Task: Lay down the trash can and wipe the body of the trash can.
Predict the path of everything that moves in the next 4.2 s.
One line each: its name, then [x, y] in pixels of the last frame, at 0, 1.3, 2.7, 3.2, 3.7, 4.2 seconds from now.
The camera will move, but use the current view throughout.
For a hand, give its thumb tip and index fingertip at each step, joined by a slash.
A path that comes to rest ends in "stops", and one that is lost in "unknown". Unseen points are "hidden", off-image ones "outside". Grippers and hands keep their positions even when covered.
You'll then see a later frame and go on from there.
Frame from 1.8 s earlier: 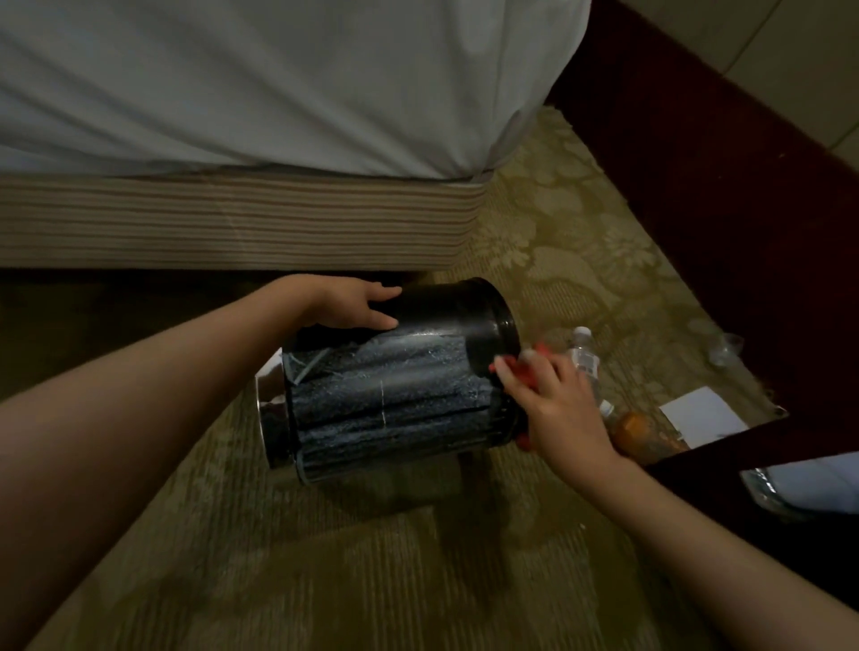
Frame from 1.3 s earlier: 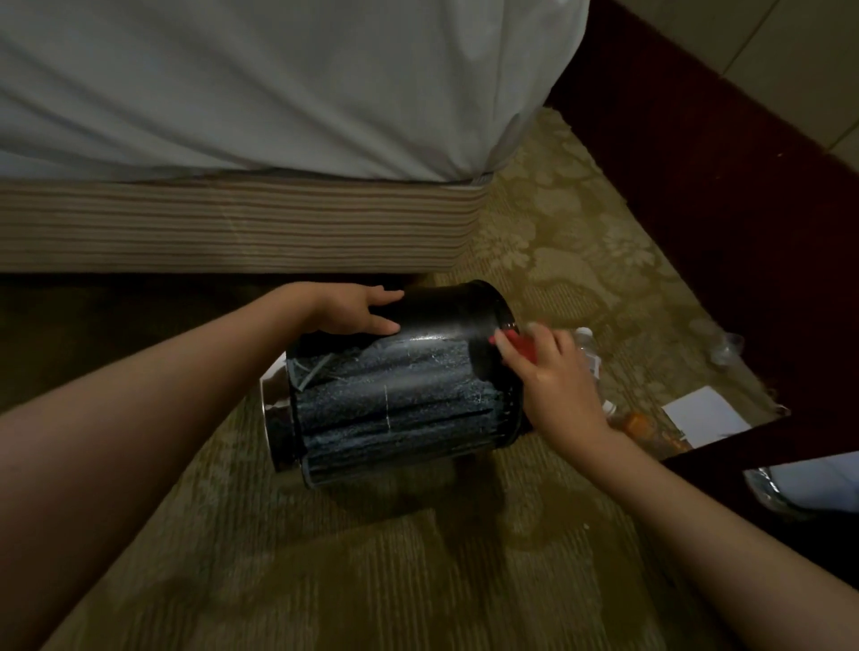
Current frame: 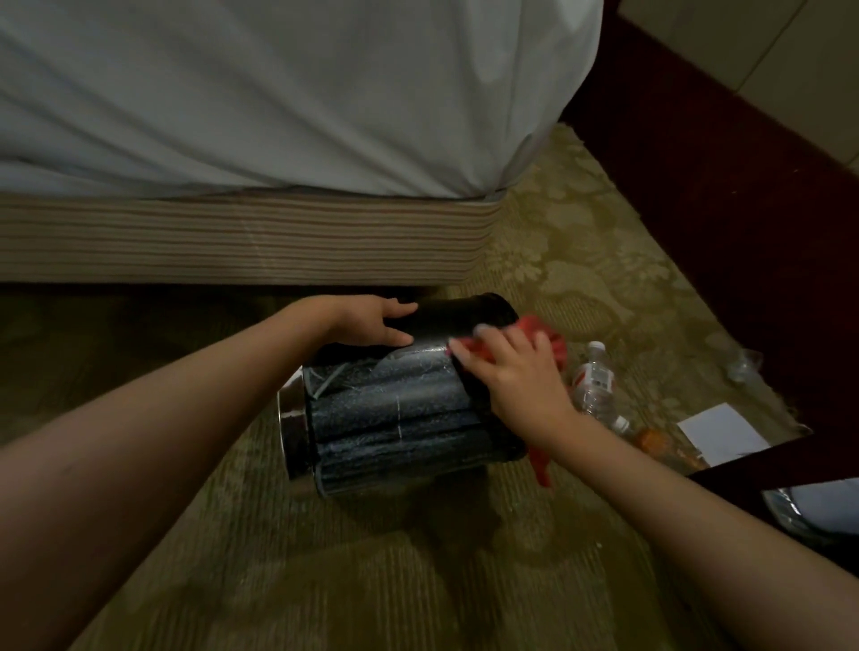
black trash can with silver rim: [407, 395] [413, 407] [428, 434] stops
red cleaning cloth: [526, 349] [516, 355] [507, 158] [478, 204] outside [456, 171]
left hand: [412, 335]/[417, 299] [428, 302]/[427, 272] [470, 32]/[422, 68] outside outside outside
right hand: [493, 388]/[460, 341] [500, 271]/[490, 241] [655, 89]/[707, 66] [618, 61]/[620, 42] outside outside

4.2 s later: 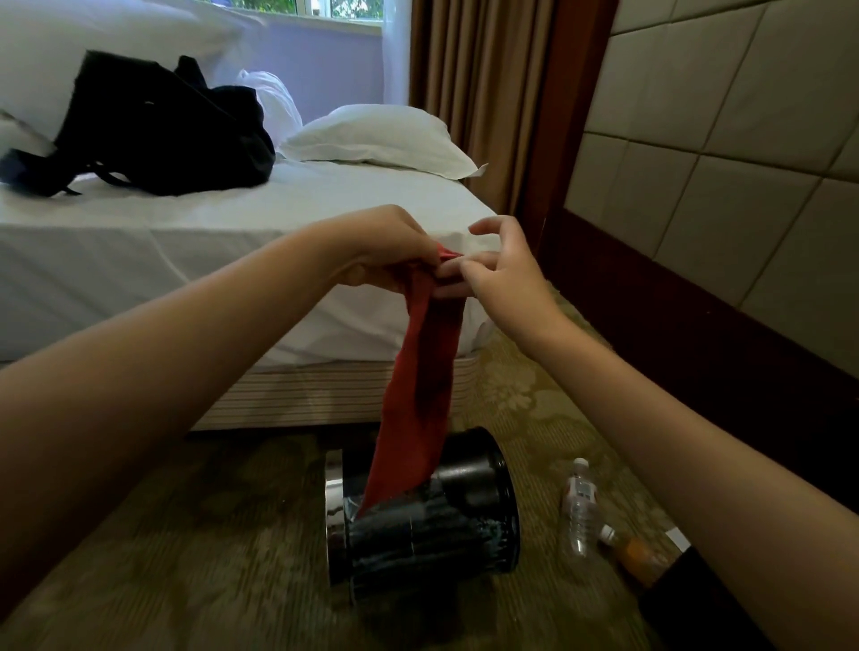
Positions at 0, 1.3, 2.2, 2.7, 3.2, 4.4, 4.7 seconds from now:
red cleaning cloth: [420, 376] [469, 342] [392, 398] [408, 393] [423, 373] [434, 385] [434, 393]
left hand: [435, 262]/[440, 267] [444, 279]/[492, 321] [402, 327]/[396, 334] [403, 337]/[409, 328] [409, 343]/[388, 337] [453, 373]/[456, 361] [447, 356]/[454, 357]
right hand: [468, 268]/[465, 235] [494, 167]/[510, 165] [452, 347]/[448, 334] [454, 365]/[457, 320] [458, 314]/[461, 316] [435, 327]/[445, 312] [443, 331]/[449, 342]

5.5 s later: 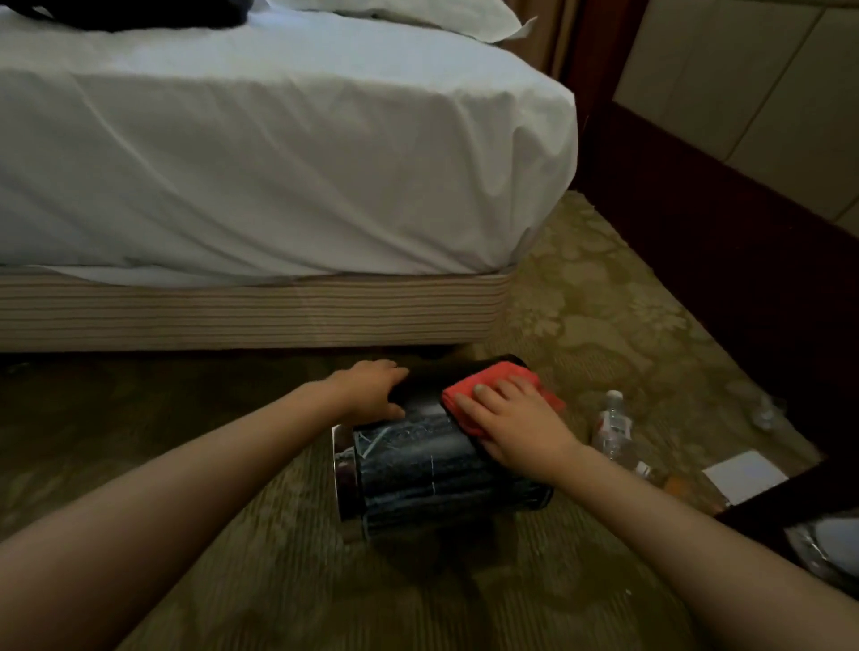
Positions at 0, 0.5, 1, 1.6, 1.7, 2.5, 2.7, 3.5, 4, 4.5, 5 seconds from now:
red cleaning cloth: [494, 391] [492, 380] [469, 382] [513, 384] [491, 381] [444, 386] [442, 388] [416, 383] [452, 378] [453, 373] [432, 371]
left hand: [406, 407]/[410, 363] [396, 394]/[399, 361] [390, 396]/[401, 364] [385, 406]/[402, 369] [386, 403]/[402, 368] [376, 375]/[397, 351] [418, 375]/[436, 345] [352, 393]/[364, 366] [353, 391]/[365, 365] [351, 390]/[363, 364] [351, 385]/[362, 362]
right hand: [481, 437]/[457, 394] [471, 413]/[449, 375] [482, 417]/[447, 396] [533, 428]/[493, 402] [495, 421]/[455, 397] [452, 421]/[418, 403] [460, 421]/[430, 398] [428, 415]/[386, 392] [465, 412]/[422, 390] [459, 403]/[420, 379] [430, 396]/[393, 372]

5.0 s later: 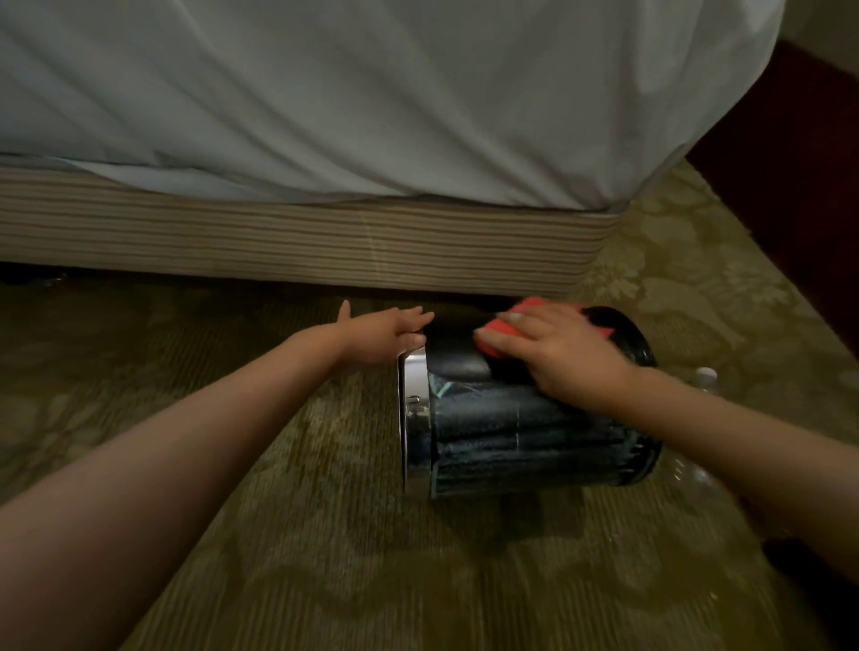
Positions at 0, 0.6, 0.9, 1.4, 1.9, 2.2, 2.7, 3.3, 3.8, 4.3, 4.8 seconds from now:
red cleaning cloth: [526, 326] [470, 346] [481, 330] [467, 349] [467, 351] [510, 333] [474, 355] [510, 353] [453, 356] [464, 360] [474, 347]
right hand: [519, 356]/[477, 324] [464, 405]/[426, 365] [463, 362]/[424, 327] [458, 405]/[413, 371] [456, 405]/[406, 370] [495, 376]/[450, 338] [468, 418]/[425, 382] [496, 400]/[457, 364] [463, 406]/[422, 373] [469, 426]/[430, 385] [472, 391]/[440, 360]

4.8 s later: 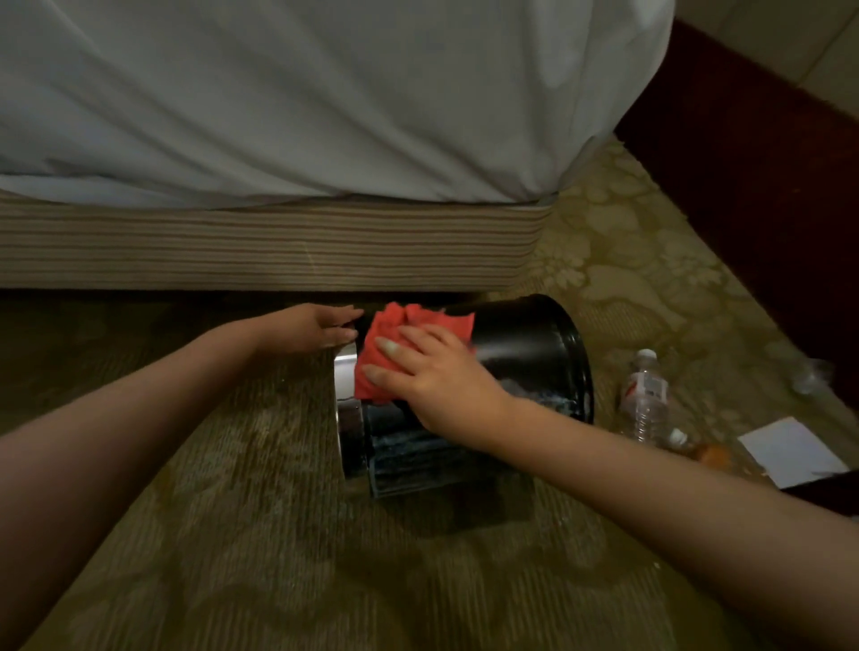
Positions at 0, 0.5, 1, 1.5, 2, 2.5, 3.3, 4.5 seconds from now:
red cleaning cloth: [407, 346] [392, 350] [453, 334] [533, 324] [560, 334] [526, 338] [566, 311] [504, 313]
right hand: [407, 391]/[372, 361] [380, 410]/[350, 369] [439, 391]/[410, 356] [523, 370]/[493, 339] [565, 376]/[539, 350] [538, 380]/[502, 356] [590, 357]/[556, 327] [522, 360]/[483, 326]

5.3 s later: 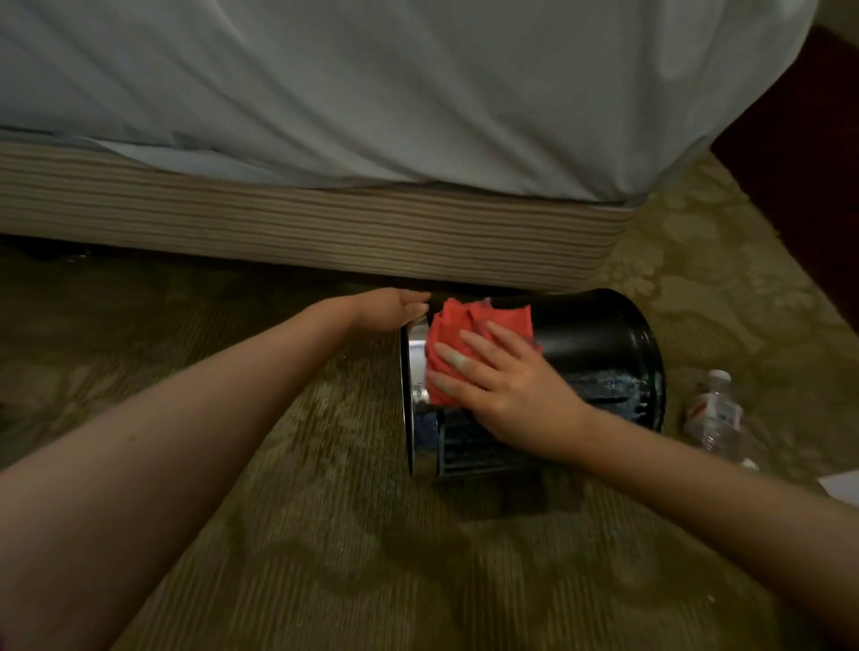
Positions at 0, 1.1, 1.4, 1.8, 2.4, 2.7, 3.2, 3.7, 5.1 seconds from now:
red cleaning cloth: [472, 344] [512, 312] [566, 322] [489, 316] [577, 309] [550, 306] [502, 307] [538, 299] [632, 327]
left hand: [426, 307]/[429, 293] [437, 344]/[424, 293] [438, 344]/[425, 284] [435, 339]/[427, 286] [434, 342]/[424, 280] [432, 342]/[422, 280] [435, 342]/[423, 281] [432, 346]/[423, 284] [559, 358]/[551, 286]
right hand: [470, 409]/[439, 378] [466, 357]/[444, 325] [568, 353]/[545, 303] [471, 341]/[457, 308] [550, 348]/[537, 324] [551, 335]/[535, 309] [487, 356]/[469, 330] [511, 320]/[494, 301] [646, 352]/[629, 330]

